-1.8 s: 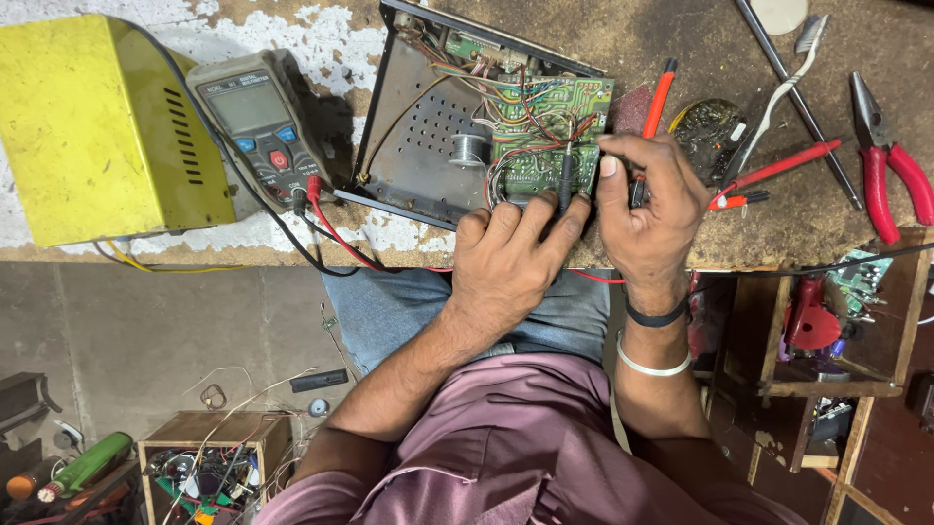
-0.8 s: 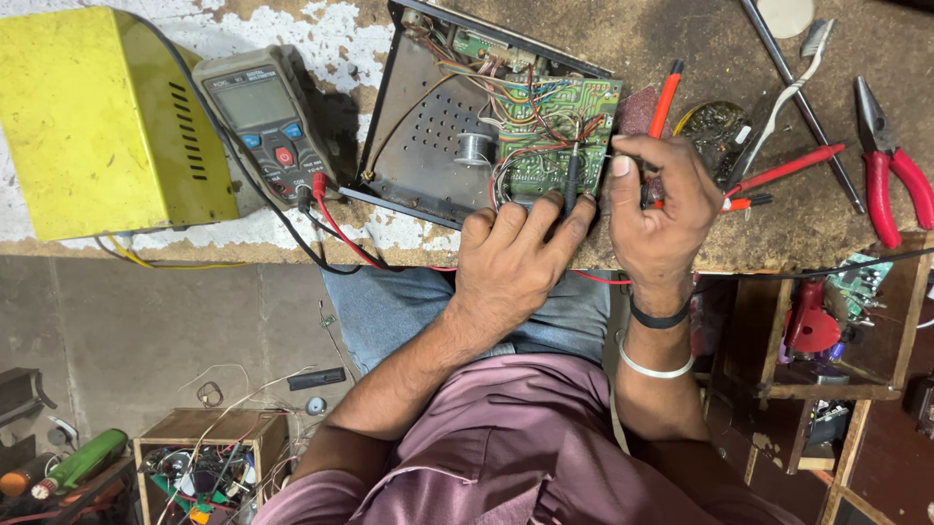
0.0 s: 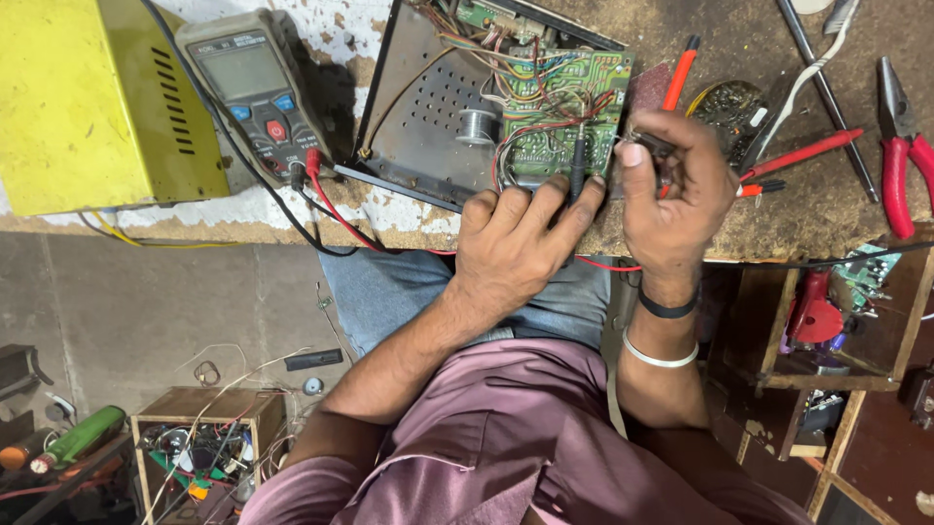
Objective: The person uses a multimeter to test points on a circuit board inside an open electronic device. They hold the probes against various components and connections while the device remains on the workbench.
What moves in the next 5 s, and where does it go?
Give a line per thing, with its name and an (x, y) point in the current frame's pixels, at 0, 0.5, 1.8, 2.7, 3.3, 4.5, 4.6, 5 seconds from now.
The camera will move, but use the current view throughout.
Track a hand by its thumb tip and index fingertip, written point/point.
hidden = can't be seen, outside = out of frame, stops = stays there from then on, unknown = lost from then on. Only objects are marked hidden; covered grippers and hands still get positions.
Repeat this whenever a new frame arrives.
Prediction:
right hand: (631, 142)/(648, 128) (637, 141)/(634, 125) (631, 144)/(623, 145) stops

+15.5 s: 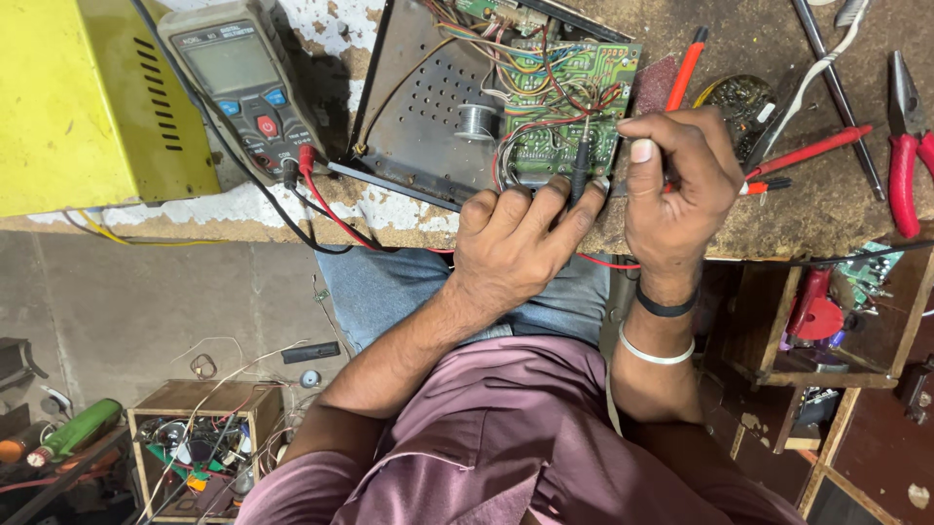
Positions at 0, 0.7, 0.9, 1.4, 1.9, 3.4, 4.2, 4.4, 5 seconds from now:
black multimeter probe: (582, 162) (581, 163) (582, 163) (579, 164) (579, 162) (583, 155) (581, 156) (581, 158) (468, 126)
left hand: (572, 219)/(594, 180) (575, 220)/(595, 181) (575, 220)/(595, 181) (571, 222)/(594, 180) (574, 219)/(597, 180) (574, 221)/(598, 172) (575, 215)/(596, 171) (575, 216)/(599, 168) (484, 137)/(478, 90)
right hand: (637, 131)/(633, 128) (629, 138)/(625, 130) (627, 136)/(624, 128) (634, 133)/(631, 125) (645, 129)/(640, 118) stops

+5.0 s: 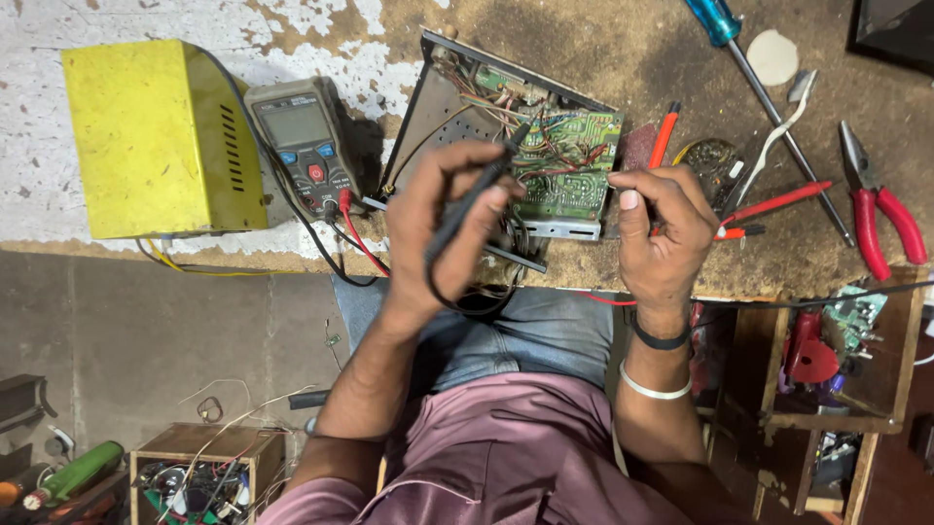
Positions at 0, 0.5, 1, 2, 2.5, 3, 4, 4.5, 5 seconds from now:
black multimeter probe: (483, 181) (500, 201) stops
left hand: (496, 189)/(492, 153) (536, 209)/(537, 184) (541, 207)/(539, 185) stops

